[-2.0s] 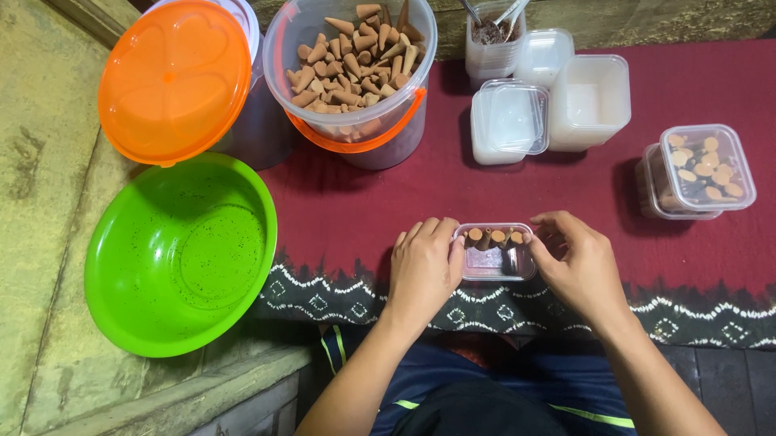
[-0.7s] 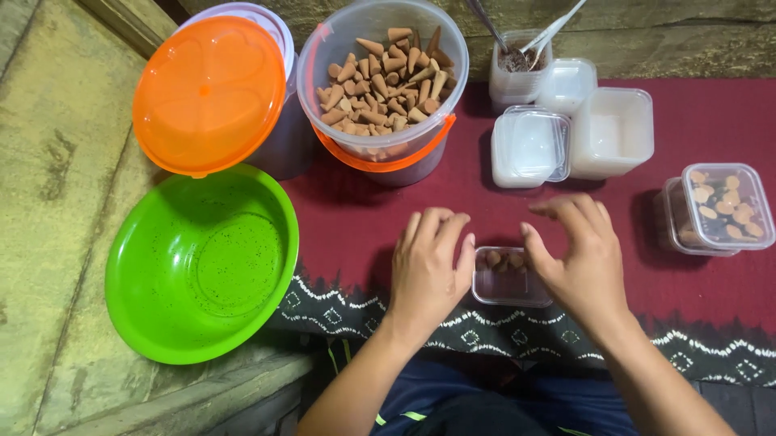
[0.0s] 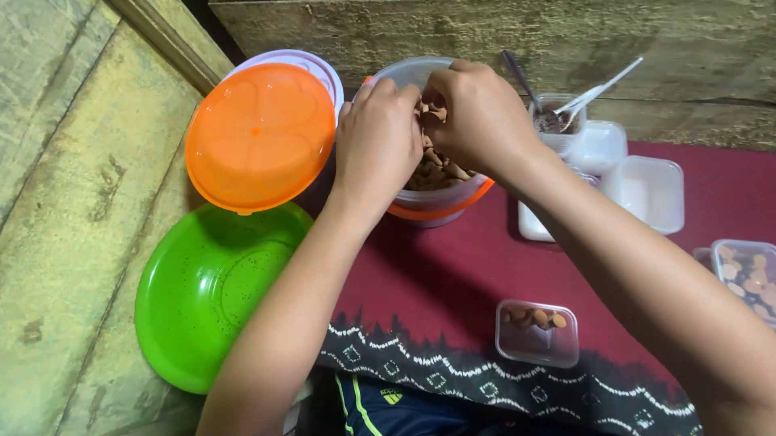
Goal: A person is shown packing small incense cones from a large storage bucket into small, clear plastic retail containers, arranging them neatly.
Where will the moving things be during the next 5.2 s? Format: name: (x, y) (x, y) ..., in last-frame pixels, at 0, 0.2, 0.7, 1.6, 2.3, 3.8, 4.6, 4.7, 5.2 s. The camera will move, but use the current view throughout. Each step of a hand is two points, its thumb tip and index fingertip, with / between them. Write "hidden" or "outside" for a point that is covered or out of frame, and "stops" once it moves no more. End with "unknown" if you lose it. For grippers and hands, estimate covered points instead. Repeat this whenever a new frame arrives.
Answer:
small clear plastic container: (537, 334) (537, 334) (537, 334) (537, 334) (537, 334) (537, 334) (530, 332) (528, 331) (517, 328)
dark brown incense cone: hidden hidden hidden hidden hidden (512, 264) (515, 316) (512, 315) hidden
left hand: (405, 116)/(409, 114) (393, 120)/(409, 110) (388, 137)/(396, 132) (395, 135)/(401, 134) (396, 140)/(402, 135) (499, 274)/(503, 259) (494, 325)/(507, 314) (492, 325)/(505, 314) (488, 330)/(497, 319)
right hand: (432, 121)/(436, 109) (420, 113)/(429, 108) (425, 123)/(422, 121) (430, 130)/(416, 120) (418, 131)/(404, 111) (519, 260)/(529, 258) (526, 332)/(522, 322) (518, 333)/(518, 327) (515, 326)/(515, 332)

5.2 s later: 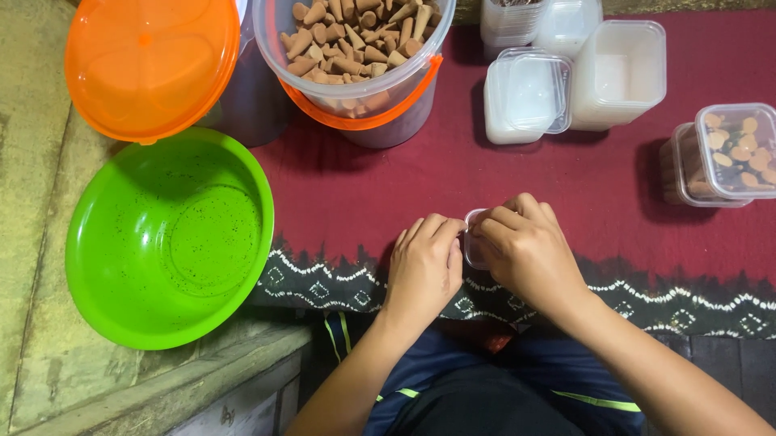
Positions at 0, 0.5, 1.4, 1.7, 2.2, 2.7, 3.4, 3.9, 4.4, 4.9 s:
small clear plastic container: (487, 240) (484, 240) (502, 241) (499, 240) (497, 242) (497, 241) (507, 241) stops
left hand: (453, 244)/(463, 231) (450, 245)/(463, 232) (449, 237)/(465, 220) (456, 237)/(470, 219) (458, 241)/(469, 224) (465, 245)/(476, 232) (467, 231)/(470, 222) (469, 240)/(479, 232) (467, 239)/(476, 233) (448, 226)/(461, 211)
right hand: (483, 237)/(483, 242) (483, 233)/(483, 239) (513, 229)/(515, 217) (495, 239)/(498, 234) (493, 242)/(497, 235) (499, 238)/(500, 234) (543, 223)/(542, 214) (524, 231)/(526, 220) (525, 232)/(526, 221) (507, 213)/(510, 204)

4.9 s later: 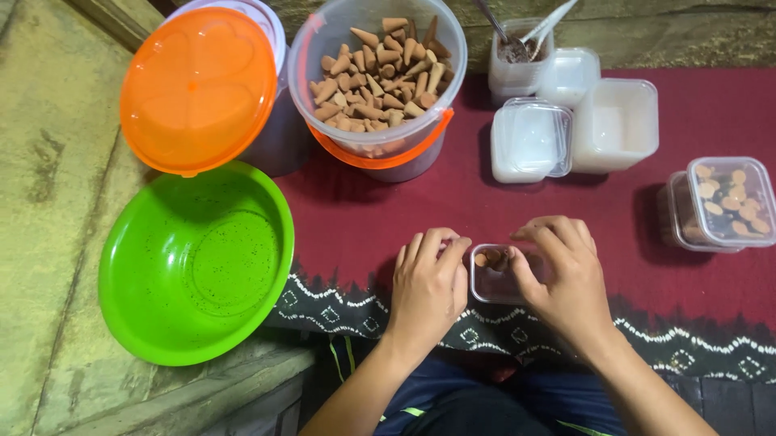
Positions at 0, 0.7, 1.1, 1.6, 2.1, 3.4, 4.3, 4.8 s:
slim tan incense cone: hidden hidden hidden hidden hidden (412, 88) (504, 266) (499, 270)
left hand: (455, 259)/(468, 246) (354, 85)/(360, 73) (356, 102)/(363, 95) (359, 114)/(361, 96) (360, 114)/(364, 102) (393, 105)/(384, 106) (494, 268)/(502, 261) (483, 273)/(494, 266)
right hand: (511, 249)/(514, 240) (393, 80)/(402, 74) (386, 90)/(387, 91) (383, 108)/(387, 107) (391, 115)/(399, 124) (435, 94)/(431, 80) (512, 277)/(508, 264) (510, 285)/(513, 272)

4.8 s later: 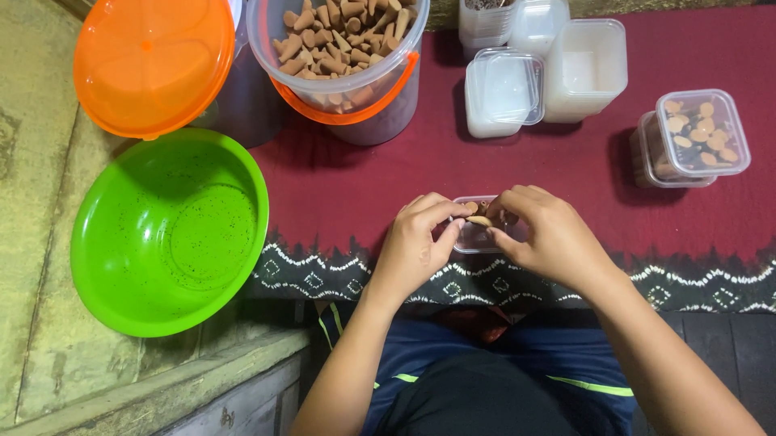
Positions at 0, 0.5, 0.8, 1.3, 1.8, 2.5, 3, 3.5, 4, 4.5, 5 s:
slim tan incense cone: (479, 220) (496, 217) (494, 215) (490, 211) (485, 207) hidden hidden hidden hidden hidden hidden
left hand: (463, 223)/(473, 215) (457, 219)/(465, 209) (455, 219)/(459, 206) (453, 224)/(456, 217) (473, 217)/(476, 211) (444, 215)/(457, 209) (446, 224)/(459, 217) stops
right hand: (491, 236)/(493, 223) (497, 233)/(496, 223) (488, 230)/(489, 225) (481, 235)/(487, 232) (490, 222)/(490, 205) (479, 234)/(479, 223) (475, 233)/(478, 226) (477, 232)/(478, 226) (472, 231)/(477, 226) (475, 233)/(479, 224) (476, 235)/(480, 221)

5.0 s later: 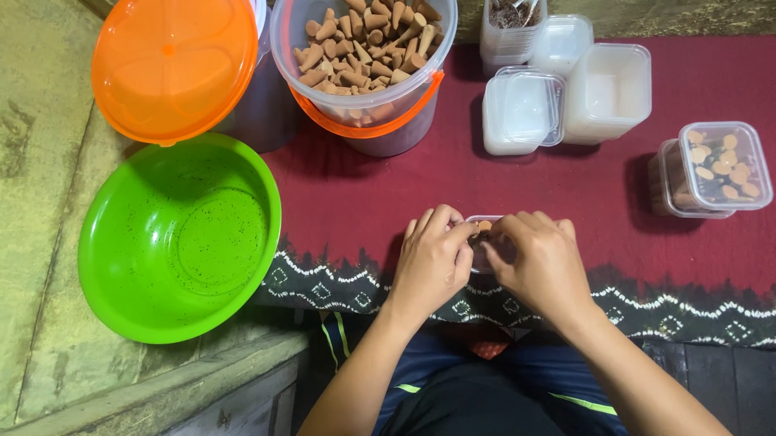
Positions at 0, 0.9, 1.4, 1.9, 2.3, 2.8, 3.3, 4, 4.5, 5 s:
left hand: (463, 243)/(476, 236) (485, 273)/(467, 229) (470, 264)/(463, 229) (461, 253)/(462, 219) (461, 253)/(463, 221) (481, 257)/(470, 200) (479, 253)/(484, 204) (481, 255)/(486, 207) (481, 255)/(488, 205) (503, 249)/(467, 184)
right hand: (488, 254)/(493, 239) (527, 255)/(540, 225) (513, 256)/(529, 213) (481, 258)/(484, 221) (487, 260)/(490, 214) (523, 246)/(530, 209) (518, 252)/(522, 216) (520, 249)/(521, 212) (518, 249)/(520, 212) (523, 233)/(530, 204)

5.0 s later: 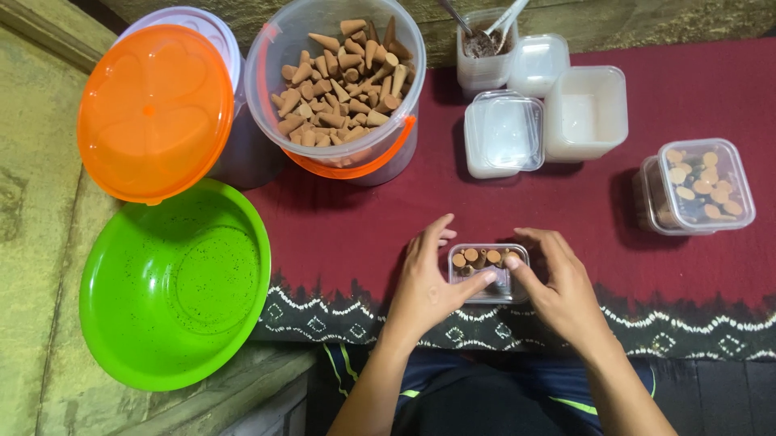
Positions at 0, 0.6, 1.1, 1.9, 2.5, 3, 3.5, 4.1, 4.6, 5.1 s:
orange-brown incense cone: hidden hidden hidden hidden hidden hidden (327, 69) (448, 184) (502, 260) (488, 257)
left hand: (489, 280)/(450, 217) (312, 107)/(305, 87) (307, 95)/(317, 94) (319, 116)/(328, 115) (316, 84)/(327, 83) (321, 94)/(326, 88) (319, 76)/(322, 61) (439, 193)/(447, 174) (491, 263)/(496, 250) (460, 270)/(476, 263)
right hand: (509, 260)/(515, 229) (370, 114)/(367, 85) (329, 94)/(333, 83) (333, 125)/(348, 111) (352, 85)/(345, 77) (344, 86)/(341, 80) (334, 76)/(339, 69) (455, 189)/(456, 178) (499, 266)/(502, 257) (495, 290)/(494, 273)

